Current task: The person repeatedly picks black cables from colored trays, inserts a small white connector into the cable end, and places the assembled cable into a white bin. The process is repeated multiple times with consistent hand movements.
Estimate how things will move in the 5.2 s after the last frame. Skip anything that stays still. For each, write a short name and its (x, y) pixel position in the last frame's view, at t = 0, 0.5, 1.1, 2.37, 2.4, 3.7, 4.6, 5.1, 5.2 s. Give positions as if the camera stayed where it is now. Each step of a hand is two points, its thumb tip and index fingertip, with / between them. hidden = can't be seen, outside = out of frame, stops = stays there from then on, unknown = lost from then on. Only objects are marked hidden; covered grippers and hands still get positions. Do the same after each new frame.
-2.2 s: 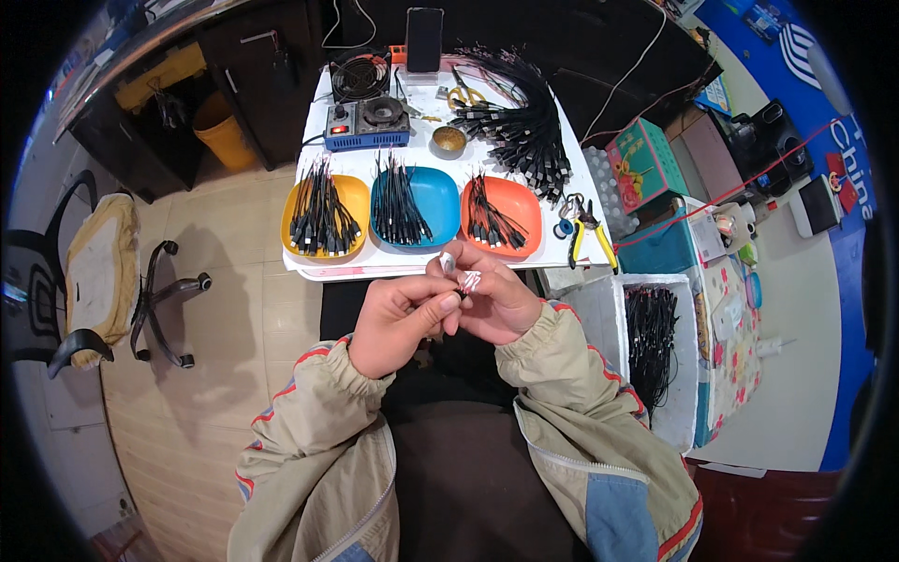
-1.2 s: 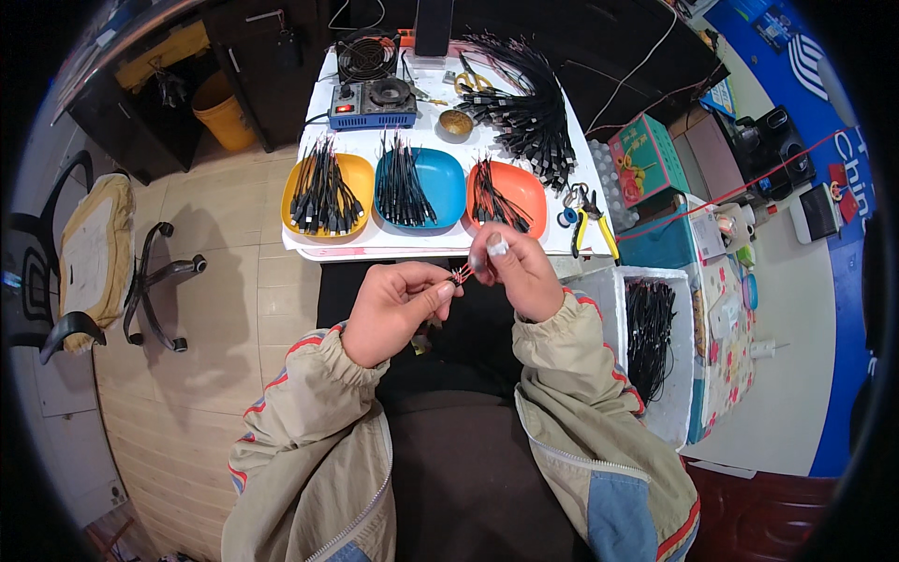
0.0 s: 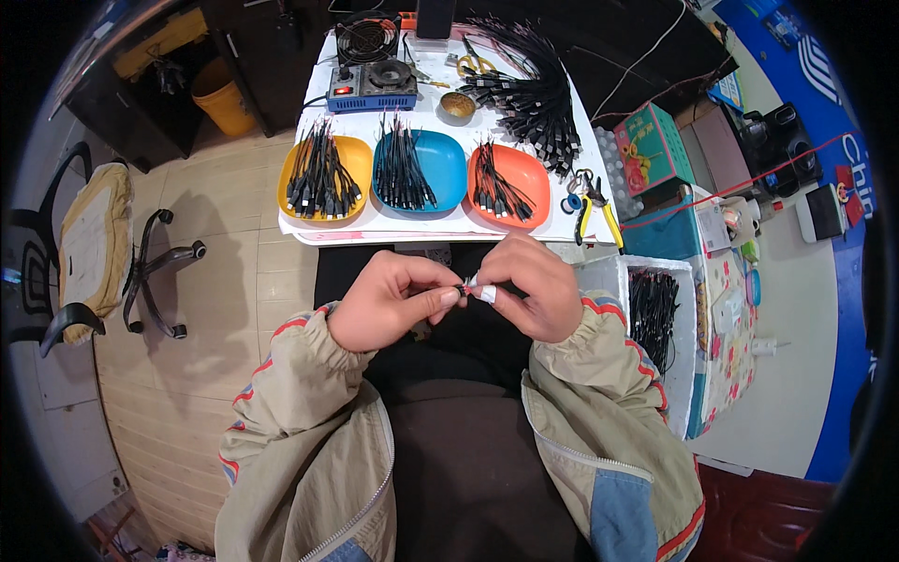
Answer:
black cable bundle: (461, 289) (462, 275) (460, 284) (456, 307) (457, 307) (462, 310) (463, 306) (475, 297) (477, 290)
left hand: (457, 293)/(460, 297) (448, 286)/(454, 274) (447, 297)/(455, 279) (448, 314)/(459, 312) (448, 312)/(458, 307) (451, 314)/(460, 308) (452, 306)/(460, 302) (461, 294)/(476, 303) (464, 286)/(477, 287)
right hand: (483, 289)/(485, 279) (490, 286)/(492, 265) (481, 291)/(482, 278) (476, 316)/(475, 298) (476, 315)/(475, 298) (480, 319)/(483, 306) (486, 303)/(476, 294) (487, 300)/(491, 283) (487, 294)/(491, 277)

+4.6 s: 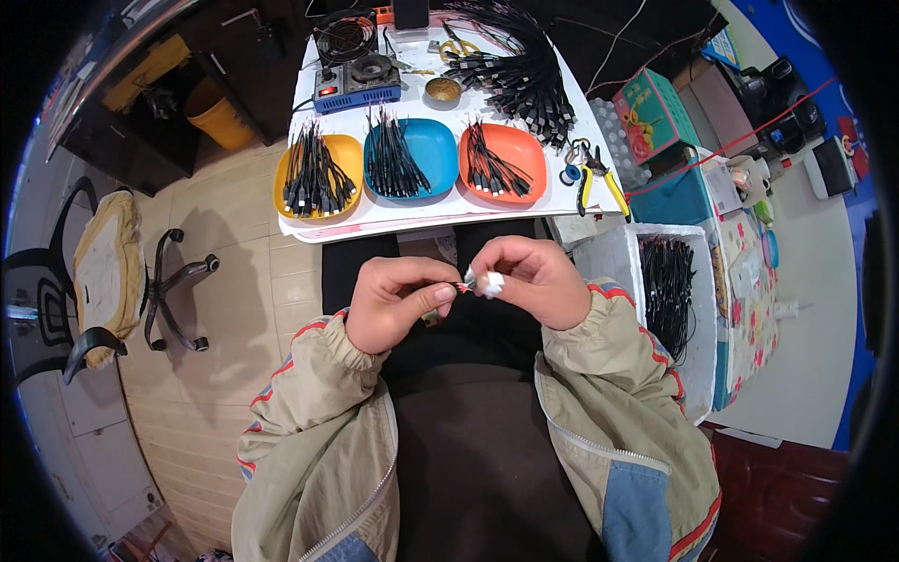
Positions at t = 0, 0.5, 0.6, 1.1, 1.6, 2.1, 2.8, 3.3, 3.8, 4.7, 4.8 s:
black cable bundle: (459, 287) (467, 275) (469, 269) (458, 225) (412, 81) (362, 210) (365, 199) (353, 215) (359, 219) (332, 229) (328, 237)
left hand: (448, 288)/(456, 283) (452, 274)/(470, 282) (455, 266)/(469, 266) (458, 227)/(468, 220) (442, 78)/(442, 78) (431, 104)/(431, 102) (413, 81)/(422, 75) (417, 93)/(422, 89) (439, 104)/(439, 104) (355, 78)/(359, 71) (352, 78)/(355, 72)
right hand: (481, 282)/(472, 273) (480, 278)/(483, 260) (479, 272)/(482, 254) (475, 233)/(482, 218) (512, 140)/(497, 144) (488, 178)/(483, 181) (491, 187)/(486, 185) (473, 199)/(469, 199) (487, 193)/(480, 195) (474, 211)/(470, 215) (474, 212)/(470, 214)

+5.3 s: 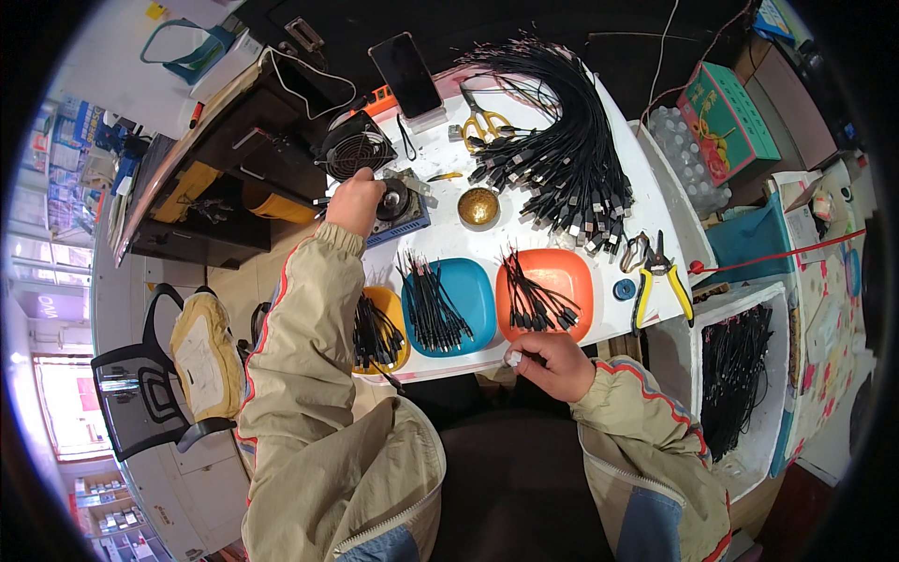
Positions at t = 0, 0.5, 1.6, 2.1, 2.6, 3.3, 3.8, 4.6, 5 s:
black cable bundle: (389, 377) (389, 376) (837, 443) (783, 339) hidden hidden hidden hidden hidden
short black cable: hidden hidden hidden hidden hidden hidden (358, 313) (314, 313) (384, 363)
short black cable: hidden hidden hidden hidden hidden hidden (463, 302) (457, 311) (437, 374)
left hand: (376, 197)/(377, 197) (379, 198)/(379, 197) (620, 552)/(669, 511) outside (517, 466)/(531, 452) (360, 305)/(354, 309) (346, 292)/(343, 296) (313, 302)/(309, 300) (378, 338)/(389, 333)
right hand: (514, 362)/(513, 358) (514, 363)/(513, 359) (810, 464)/(787, 456) (772, 354)/(774, 362) (714, 331)/(716, 325) (466, 292)/(473, 289) (463, 297)/(471, 292) (455, 307)/(460, 298) (434, 365)/(435, 356)

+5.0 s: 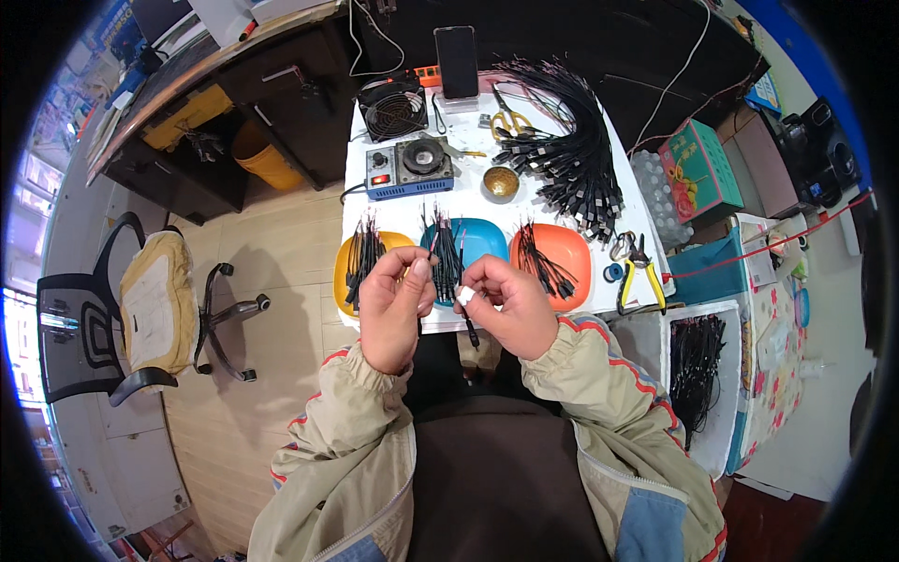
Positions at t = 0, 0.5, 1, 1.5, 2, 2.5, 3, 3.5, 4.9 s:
short black cable: (419, 288) (460, 285) (469, 274) (481, 282) (485, 292) (490, 299) (500, 301) (491, 282) (489, 368)
short black cable: (465, 309) (468, 321) (472, 282) (484, 287) (487, 293) (493, 300) (503, 302) (493, 281) (494, 373)
short black cable: hidden hidden hidden hidden hidden hidden (550, 261) (529, 268) (513, 313)
left hand: (422, 259)/(429, 259) (452, 274)/(461, 266) (461, 277)/(468, 270) (474, 283)/(478, 279) (476, 293)/(484, 293) (484, 302)/(489, 299) (499, 311)/(506, 303) (489, 283)/(494, 281) (512, 279)/(517, 277)
right hand: (465, 299)/(465, 291) (468, 310)/(466, 301) (472, 307)/(475, 299) (497, 283)/(499, 272) (499, 286)/(497, 274) (508, 288)/(500, 280) (521, 294)/(503, 287) (541, 254)/(543, 250) (519, 293)/(513, 286)

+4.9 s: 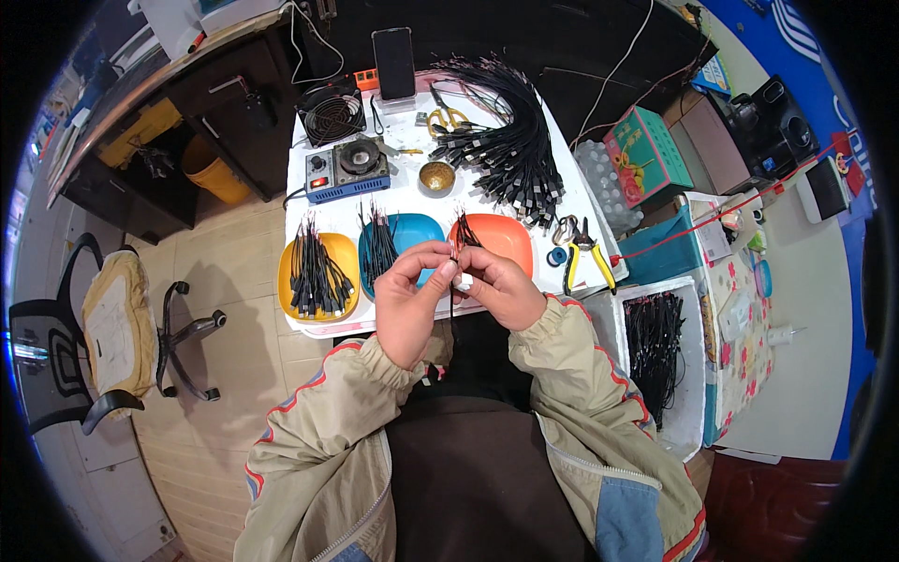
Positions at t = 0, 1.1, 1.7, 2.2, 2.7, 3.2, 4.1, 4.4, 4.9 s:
short black cable: (452, 302) (467, 288) (451, 279) (441, 278) (413, 243) (415, 336) (443, 324) (447, 334) (457, 344)
long black USB cable: hidden hidden (530, 150) (542, 150) (413, 315) (445, 330) (443, 328) (448, 337) (457, 347)
left hand: (448, 267)/(453, 265) (460, 286)/(468, 288) (451, 283)/(458, 285) (440, 280)/(451, 280) (414, 255)/(432, 254) (410, 345)/(424, 338) (436, 330)/(452, 331) (443, 343)/(457, 339) (453, 353)/(468, 348)
right hand: (456, 281)/(451, 275) (480, 279)/(474, 271) (523, 150)/(536, 158) (539, 148)/(541, 158) (435, 363)/(435, 352) (486, 302)/(479, 284) (476, 321)/(466, 318) (469, 332)/(449, 315) (474, 337)/(465, 329)

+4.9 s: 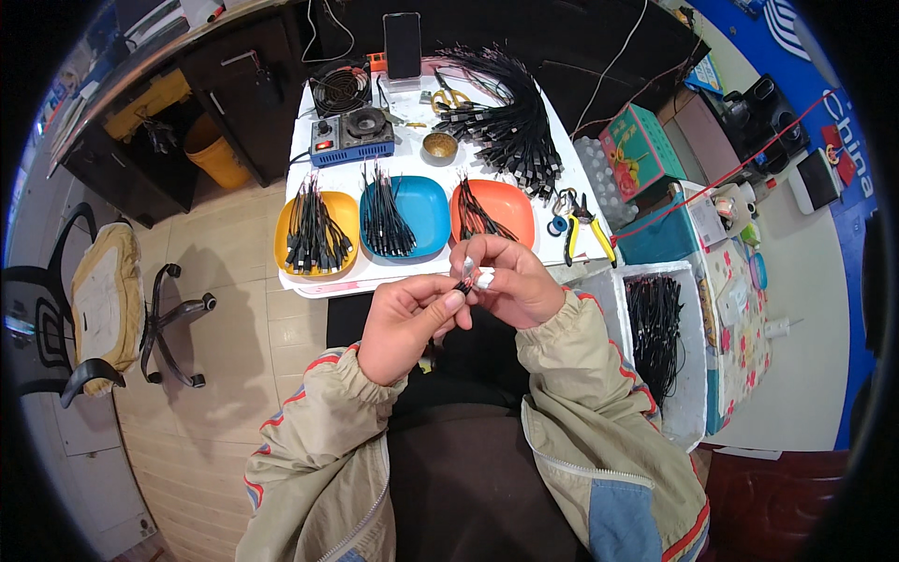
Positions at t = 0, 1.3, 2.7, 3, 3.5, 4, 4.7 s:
long black USB cable: (462, 288) (482, 267) (452, 307) (453, 315) (452, 308) (460, 308) (450, 314)
left hand: (457, 294)/(473, 292) (476, 278)/(486, 287) (442, 312)/(455, 323) (448, 320)/(457, 327) (446, 319)/(452, 313) (449, 319)/(451, 307) (442, 325)/(449, 318)
right hand: (481, 275)/(470, 269) (480, 256)/(476, 235) (480, 303)/(472, 283) (472, 309)/(469, 296) (474, 312)/(472, 293) (474, 312)/(471, 306) (472, 329)/(470, 304)

